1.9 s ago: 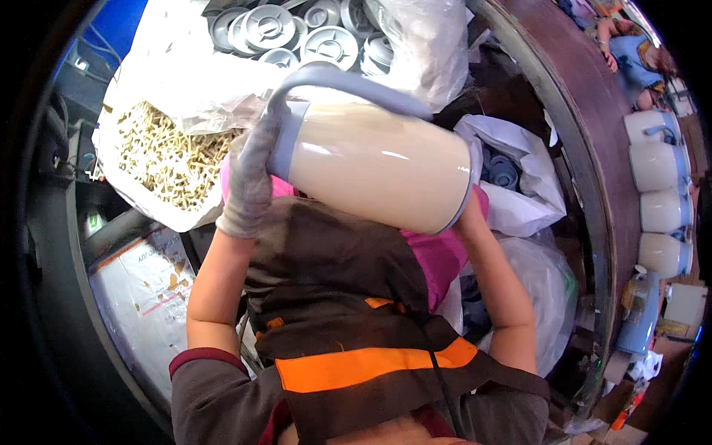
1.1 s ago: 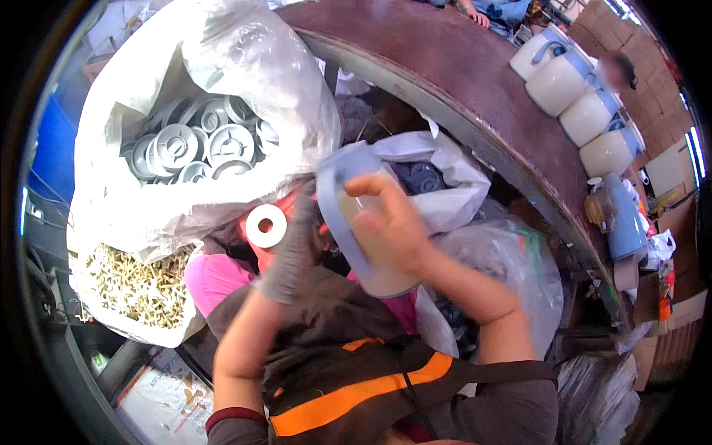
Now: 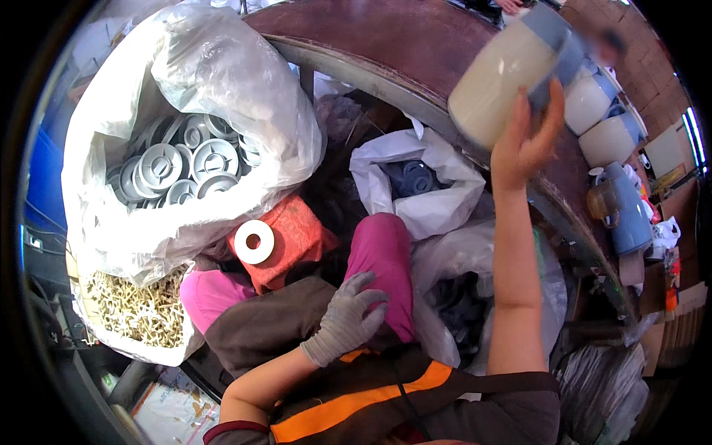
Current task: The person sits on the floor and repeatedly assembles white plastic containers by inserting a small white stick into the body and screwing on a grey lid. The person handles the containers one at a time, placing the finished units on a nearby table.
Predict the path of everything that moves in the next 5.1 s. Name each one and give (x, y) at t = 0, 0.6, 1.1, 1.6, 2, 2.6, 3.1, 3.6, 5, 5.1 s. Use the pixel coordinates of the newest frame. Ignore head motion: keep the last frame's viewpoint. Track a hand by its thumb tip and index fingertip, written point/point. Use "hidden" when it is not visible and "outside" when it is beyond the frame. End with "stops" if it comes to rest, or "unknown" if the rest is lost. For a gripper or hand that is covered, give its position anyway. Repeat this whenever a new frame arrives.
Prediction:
cream jug with grey top and handle: (512, 78) outside hidden hidden hidden hidden hidden hidden hidden hidden
cream plastic jug body: hidden (176, 390) (202, 394) (198, 393) (127, 383) (243, 254) (296, 375) (292, 377) (322, 344) (322, 339)
small white plastic stick: hidden hidden hidden hidden (124, 369) (179, 345) (274, 299) (253, 310) hidden hidden
left hand: (381, 311)/(384, 296) (213, 275)/(216, 264) (198, 387)/(182, 391) (216, 409)/(194, 392) (122, 400)/(109, 390) (173, 301)/(163, 280) (290, 330)/(294, 322) (273, 328)/(267, 345) (282, 290)/(288, 307) (252, 288)/(273, 295)
right hand: (521, 98)/(554, 82) (477, 92)/(483, 89) (491, 82)/(493, 77) (494, 80)/(496, 78) (438, 96)/(438, 80) (302, 247)/(293, 232) (307, 306)/(291, 290) (301, 347)/(298, 333) (318, 338)/(323, 323) (396, 292)/(396, 278)

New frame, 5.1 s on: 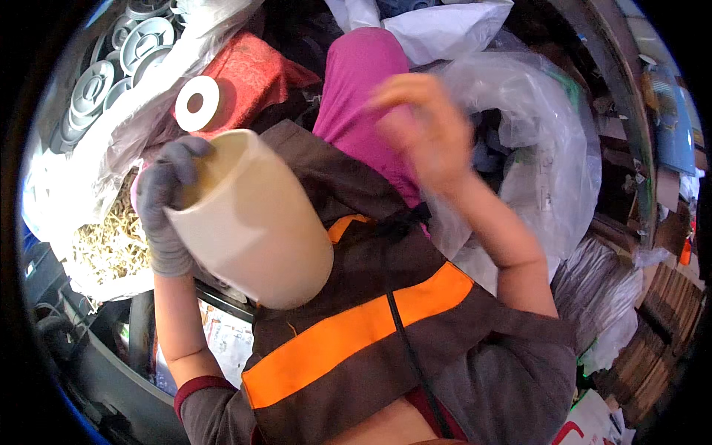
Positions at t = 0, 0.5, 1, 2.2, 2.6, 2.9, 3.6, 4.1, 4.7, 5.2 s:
cream plastic jug body: (254, 220) (269, 228) (272, 226) (278, 221) (276, 233) (280, 235) (292, 243) (296, 255) (251, 114) (172, 102)
grey jug top with spout and handle: hidden hidden hidden (247, 100) (257, 113) (252, 125) (258, 149) (272, 154) outside (163, 69)
white ring-shaped disc: (197, 103) (197, 103) (197, 103) (197, 103) (197, 103) (197, 103) (197, 103) (197, 103) (179, 95) (135, 47)
left hand: (157, 169)/(189, 167) (217, 169)/(242, 154) (228, 157)/(255, 132) (175, 141)/(243, 124) (184, 148)/(243, 120) (196, 149)/(250, 125) (219, 177)/(255, 141) (241, 195)/(263, 143) (196, 93)/(172, 74) (153, 57)/(131, 14)
right hand: (381, 123)/(379, 101) (446, 141)/(442, 144) (508, 159)/(506, 160) (294, 58)/(292, 58) (301, 81)/(295, 80) (303, 85)/(297, 83) (315, 112)/(305, 103) (323, 116)/(325, 129) outside/(385, 3) (179, 58)/(188, 46)

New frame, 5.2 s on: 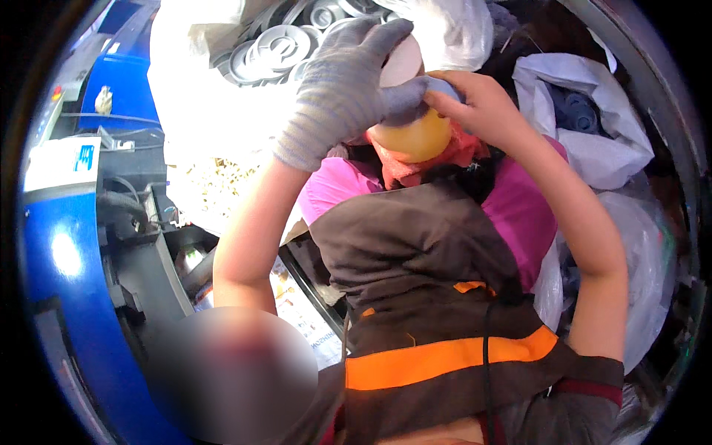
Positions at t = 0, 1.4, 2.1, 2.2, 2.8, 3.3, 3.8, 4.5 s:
cream plastic jug body: (412, 131) (462, 152) (415, 173) (389, 180) (335, 70) (326, 72) (363, 116) (399, 138)
grey jug top with spout and handle: (414, 98) (470, 70) (353, 137) (308, 143) (286, 130) (292, 134) (307, 144) (318, 162)
round grey screw-on lid: (353, 41) (353, 41) (353, 41) (353, 41) (375, 70) (396, 100) (436, 74) (487, 112)
white ring-shaped disc: (400, 61) (379, 84) (385, 120) stops
left hand: (416, 84)/(405, 25) (393, 89)/(375, 69) (340, 123)/(354, 105) (290, 142)/(313, 118) (266, 131)/(280, 115) (267, 131)/(280, 119) (285, 134)/(296, 120) (298, 141)/(315, 127)
right hand: (430, 98)/(430, 87) (530, 108)/(523, 114) (390, 51)/(388, 54) (376, 62)/(367, 59) (383, 109)/(374, 89) (385, 85)/(385, 62) (441, 100)/(435, 37) (481, 131)/(479, 85)

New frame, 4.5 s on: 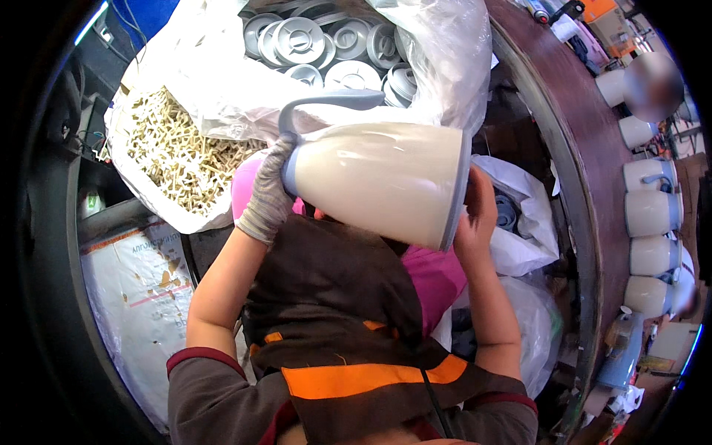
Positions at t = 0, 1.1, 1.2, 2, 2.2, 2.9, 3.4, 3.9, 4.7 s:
cream plastic jug body: (378, 181) (627, 167) (625, 160) hidden hidden hidden hidden hidden hidden
grey jug top with spout and handle: (290, 167) (671, 162) (667, 152) hidden hidden hidden hidden hidden hidden
round grey screw-on lid: (457, 191) (600, 172) (600, 165) hidden hidden hidden hidden hidden hidden
cream plastic jug body: hidden (186, 310) (186, 310) (210, 326) (210, 336) (264, 229) (328, 228) (334, 318) (331, 310)
small white plastic stick: hidden hidden hidden hidden hidden (232, 232) (289, 235) (344, 236) hidden
left hand: (285, 137)/(303, 133) (319, 179)/(327, 176) (313, 177)/(321, 173) (204, 287)/(203, 291) (194, 302)/(190, 311) (208, 265)/(208, 250) (226, 180)/(254, 166) (340, 275)/(334, 269) (325, 199)/(312, 245)
right hand: (447, 204)/(457, 169) (647, 196)/(648, 189) (641, 189)/(645, 184) (515, 174)/(513, 158) (480, 175)/(476, 161) (321, 215)/(314, 195) (391, 235)/(393, 204) (366, 281)/(362, 266) (350, 264)/(342, 257)

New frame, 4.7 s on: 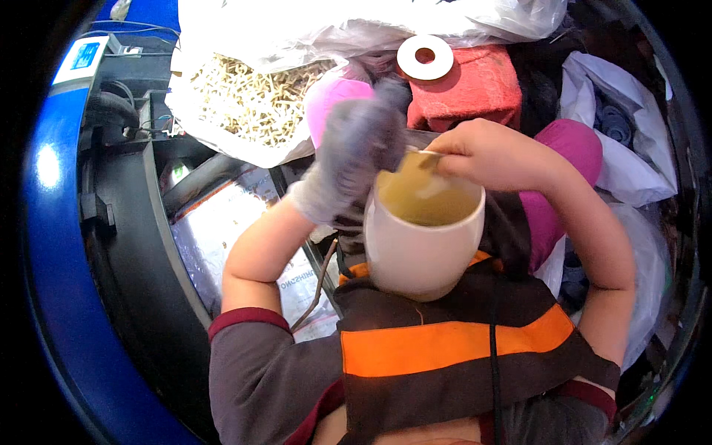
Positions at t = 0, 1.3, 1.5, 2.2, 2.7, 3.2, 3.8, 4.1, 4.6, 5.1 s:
white ring-shaped disc: (425, 57) (425, 57) (425, 57) (425, 57) (425, 57) (425, 57) (425, 57) (425, 57) (432, 57) (375, 3)
cream plastic jug body: (424, 228) (451, 214) (450, 214) (421, 220) (429, 218) (428, 220) (440, 238) (440, 245) (456, 237) (499, 104)
grey jug top with spout and handle: hidden hidden hidden (461, 114) (459, 107) (451, 126) (451, 148) (452, 157) (486, 156) (559, 43)
left hand: (380, 82)/(379, 143) (451, 131)/(470, 143) (458, 137)/(474, 149) (417, 128)/(438, 128) (398, 111)/(437, 120) (387, 102)/(432, 120) (425, 152)/(453, 139) (433, 163)/(460, 145) (431, 50)/(431, 41) (413, 11)/outside
right hand: (442, 169)/(433, 163) (557, 285)/(562, 287) (558, 288)/(559, 292) (552, 149)/(546, 121) (540, 129)/(528, 110) (527, 142)/(521, 120) (523, 154)/(512, 133) (524, 139)/(513, 181) (556, 155)/(541, 192) (627, 102)/(600, 123)

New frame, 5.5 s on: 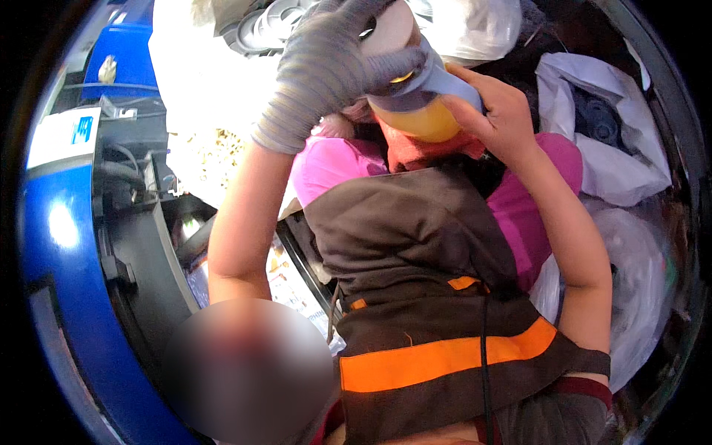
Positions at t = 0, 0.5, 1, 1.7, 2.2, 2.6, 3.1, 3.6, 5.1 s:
white ring-shaped disc: (389, 31) (402, 27) (399, 21) (394, 13) (370, 61) hidden hidden hidden hidden
cream plastic jug body: (421, 117) (434, 115) (429, 114) (419, 114) (452, 129) (434, 163) (371, 125) (351, 86) (435, 234)
grey jug top with spout and handle: (414, 80) (424, 72) (406, 60) (408, 63) (479, 44) (393, 109) (289, 117) (278, 116) (362, 146)
round grey screw-on lid: (372, 23) (372, 23) (372, 23) (372, 23) (372, 23) (372, 23) (376, 25) (408, 22) (498, 289)
left hand: (412, 51)/outside (432, 48)/outside outside (415, 31)/outside (383, 61)/(377, 53) (396, 105)/(394, 92) (275, 105)/(296, 95) (262, 110)/(276, 96) (343, 127)/(358, 128)
right hand: (446, 103)/(451, 67) (472, 120)/(488, 109) (473, 118)/(492, 103) (467, 118)/(489, 108) (532, 114)/(526, 115) (471, 112)/(482, 117) (376, 38)/(384, 15) (408, 36)/outside (445, 210)/(429, 184)

